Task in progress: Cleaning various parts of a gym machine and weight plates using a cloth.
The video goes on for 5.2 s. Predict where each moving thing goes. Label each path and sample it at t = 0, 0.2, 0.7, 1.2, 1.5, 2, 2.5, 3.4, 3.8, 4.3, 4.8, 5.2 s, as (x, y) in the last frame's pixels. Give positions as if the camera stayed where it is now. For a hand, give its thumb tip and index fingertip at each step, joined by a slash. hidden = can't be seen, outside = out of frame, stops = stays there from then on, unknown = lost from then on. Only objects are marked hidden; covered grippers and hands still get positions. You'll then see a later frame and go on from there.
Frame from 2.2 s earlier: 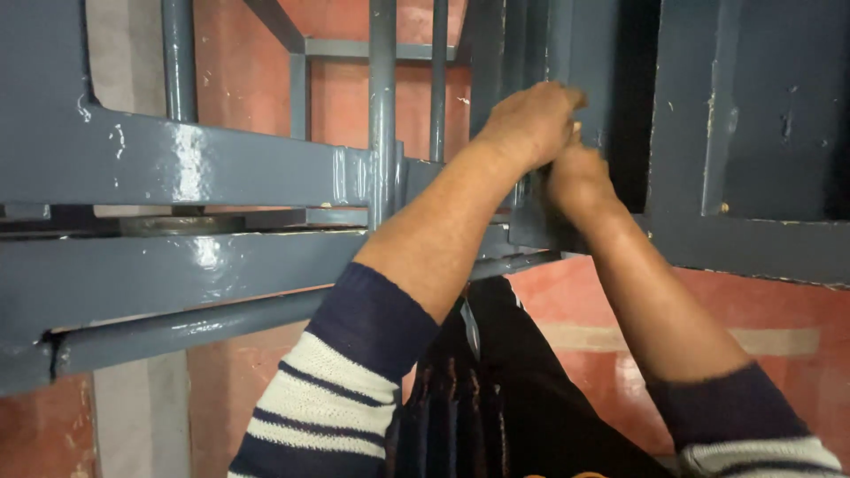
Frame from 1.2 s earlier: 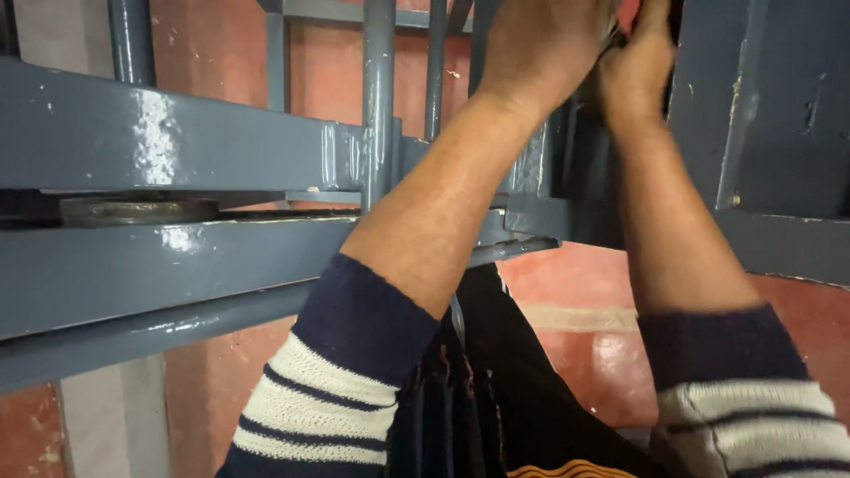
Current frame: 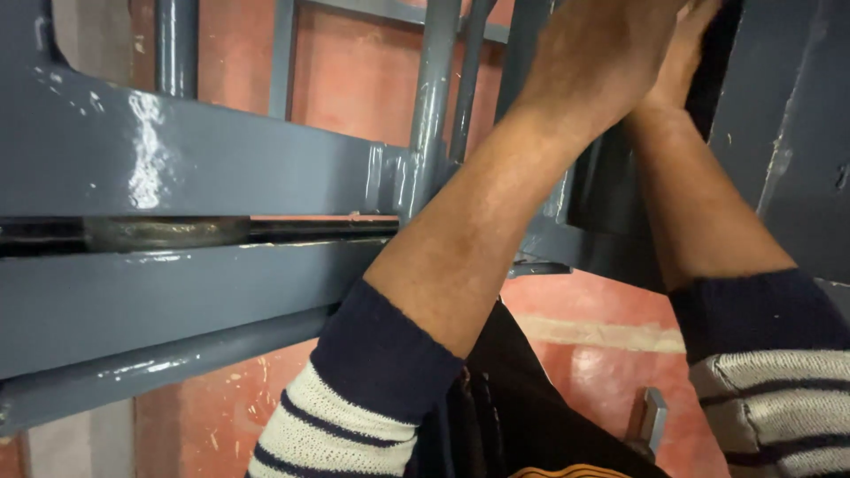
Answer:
beige and red cleaning cloth: hidden hidden (667, 11) (532, 232) (532, 240) (554, 205) (572, 218) (699, 261) (822, 331) outside (815, 316) outside
left hand: (679, 2)/outside (676, 3)/outside (656, 39)/(658, 29) (669, 18)/(651, 15) (574, 174)/(574, 157) (555, 252)/(547, 224) (598, 225)/(525, 167) (705, 302)/(733, 234) (774, 367)/outside (829, 364)/outside (798, 386)/(794, 290) (816, 425)/outside
right hand: outside (606, 50)/(633, 25) (656, 18)/(665, 11) (518, 270)/(519, 248) (513, 265)/(514, 248) (513, 271)/(521, 235) (578, 296)/(596, 268) outside outside outside outside outside

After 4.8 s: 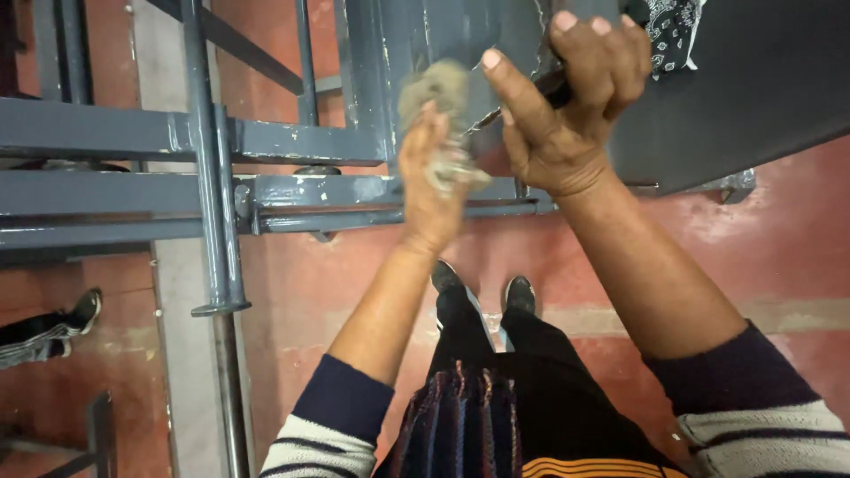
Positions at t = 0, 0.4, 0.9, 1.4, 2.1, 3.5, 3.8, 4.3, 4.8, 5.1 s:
beige and red cleaning cloth: (441, 122) (446, 139) (647, 198) outside outside outside outside outside outside outside
left hand: (468, 170)/(433, 115) (484, 188)/(453, 127) (645, 356)/(672, 229) (537, 81)/(506, 33) outside outside outside outside outside outside
right hand: (507, 104)/(489, 62) (515, 117)/(519, 68) (570, 127)/(636, 38) outside outside outside outside outside outside outside

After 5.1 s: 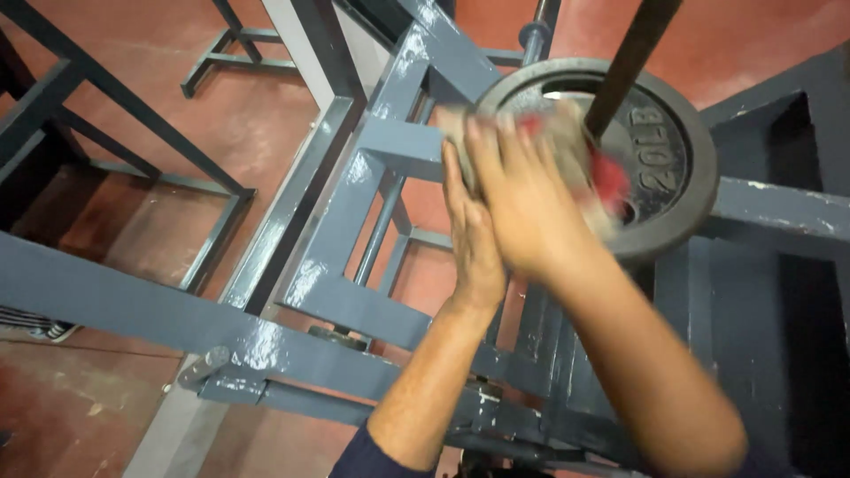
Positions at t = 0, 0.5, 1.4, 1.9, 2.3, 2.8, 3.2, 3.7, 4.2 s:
beige and red cleaning cloth: (551, 159) (671, 182) (700, 185) (675, 194) (671, 189) (646, 184) (661, 188) (695, 152) (665, 183)
round 20 lb weight plate: (591, 153) (591, 153) (600, 151) (612, 148) (616, 149) (597, 153) (613, 149) (602, 147) (606, 149)
left hand: (475, 211)/(449, 148) (596, 227)/(548, 158) (585, 174)/(584, 156) (596, 177)/(601, 161) (593, 187)/(602, 169) (551, 147)/(545, 131) (572, 167)/(579, 135) (555, 164)/(565, 135) (556, 167)/(567, 143)
right hand: (478, 185)/(483, 120) (604, 229)/(603, 172) (612, 211)/(639, 153) (615, 220)/(630, 169) (613, 220)/(623, 172) (607, 210)/(625, 176) (612, 225)/(626, 180) (662, 189)/(667, 157) (604, 205)/(596, 167)

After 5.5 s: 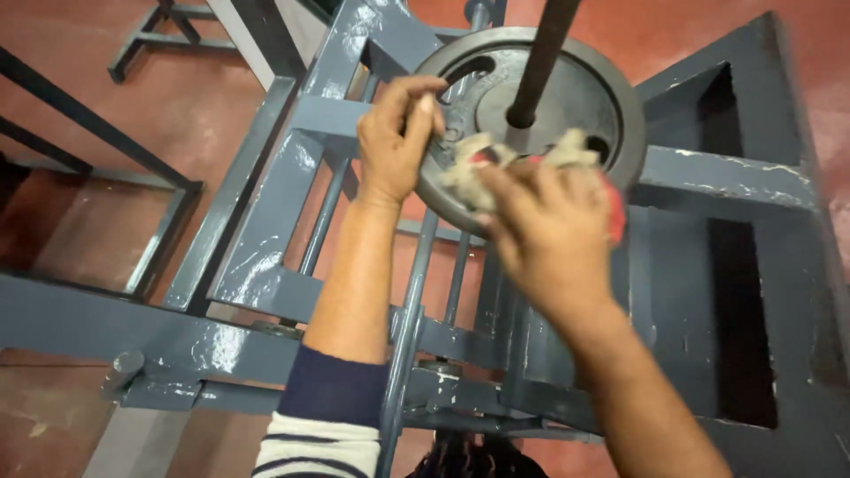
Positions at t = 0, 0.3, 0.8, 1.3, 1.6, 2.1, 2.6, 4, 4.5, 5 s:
beige and red cleaning cloth: (538, 179) (593, 147) (607, 158) (583, 170) (611, 134) (592, 147) (591, 161) (580, 178) (578, 183) (574, 153)
left hand: (434, 106)/(443, 87) (489, 133)/(478, 99) (488, 134)/(486, 110) (502, 153)/(499, 126) (552, 186)/(535, 141) (475, 127)/(469, 96) (508, 148)/(507, 123) (509, 164)/(510, 143) (464, 117)/(457, 104) (482, 147)/(482, 144)
right hand: (490, 221)/(489, 171) (560, 182)/(579, 145) (548, 199)/(566, 167) (552, 207)/(566, 173) (589, 156)/(607, 121) (569, 163)/(585, 128) (554, 178)/(565, 143) (562, 194)/(576, 146) (538, 189)/(550, 147) (530, 170)/(535, 125)

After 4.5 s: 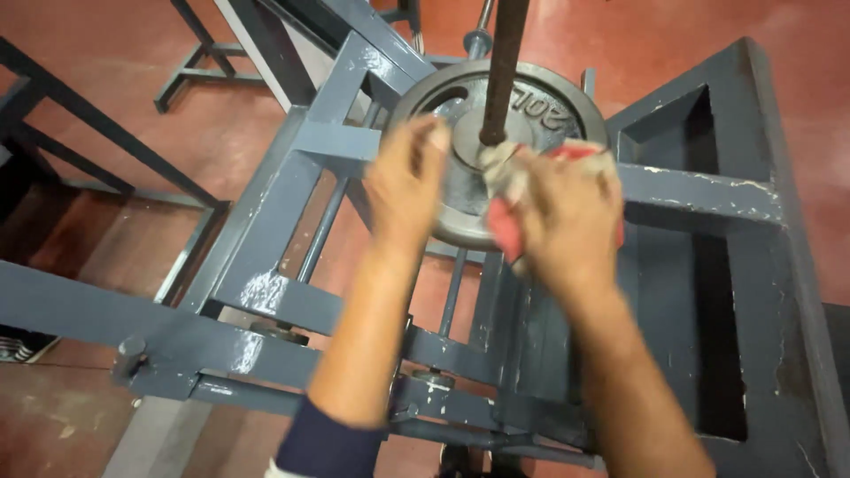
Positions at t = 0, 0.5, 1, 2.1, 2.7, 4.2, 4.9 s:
beige and red cleaning cloth: (551, 193) (548, 164) (477, 205) (416, 158) (415, 221) (429, 230) (422, 255)
round 20 lb weight plate: (494, 151) (483, 148) (492, 135) (516, 150) (498, 141) (525, 162) (525, 162)
left hand: (441, 133)/(435, 121) (456, 160)/(457, 158) (451, 160)/(423, 120) (421, 168)/(394, 138) (379, 199)/(382, 179) (424, 304)/(388, 267) (417, 302)/(381, 265)
right hand: (515, 199)/(522, 159) (507, 181)/(509, 138) (513, 164)/(518, 113) (534, 166)/(538, 129) (544, 150)/(538, 132) (425, 214)/(431, 210) (410, 245)/(417, 228)

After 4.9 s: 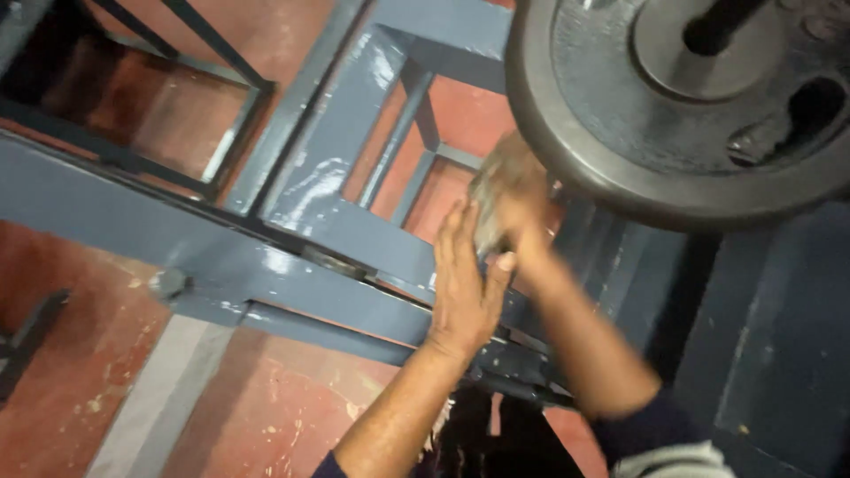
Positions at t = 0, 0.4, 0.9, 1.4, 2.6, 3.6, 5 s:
beige and red cleaning cloth: (502, 197) (537, 234) (524, 224) (575, 240) hidden (433, 288) (757, 81)
left hand: (511, 255)/(470, 202) (521, 259)/(479, 203) (547, 306)/(552, 264) (559, 302)/(572, 265) (507, 298)/(490, 255) (415, 357)/(392, 313) (631, 261)/(613, 155)
right hand: (492, 182)/(501, 163) (559, 210)/(575, 199) (519, 230)/(522, 216) (583, 223)/(583, 221) (489, 338)/(504, 296) (446, 320)/(424, 296) (666, 103)/(683, 73)

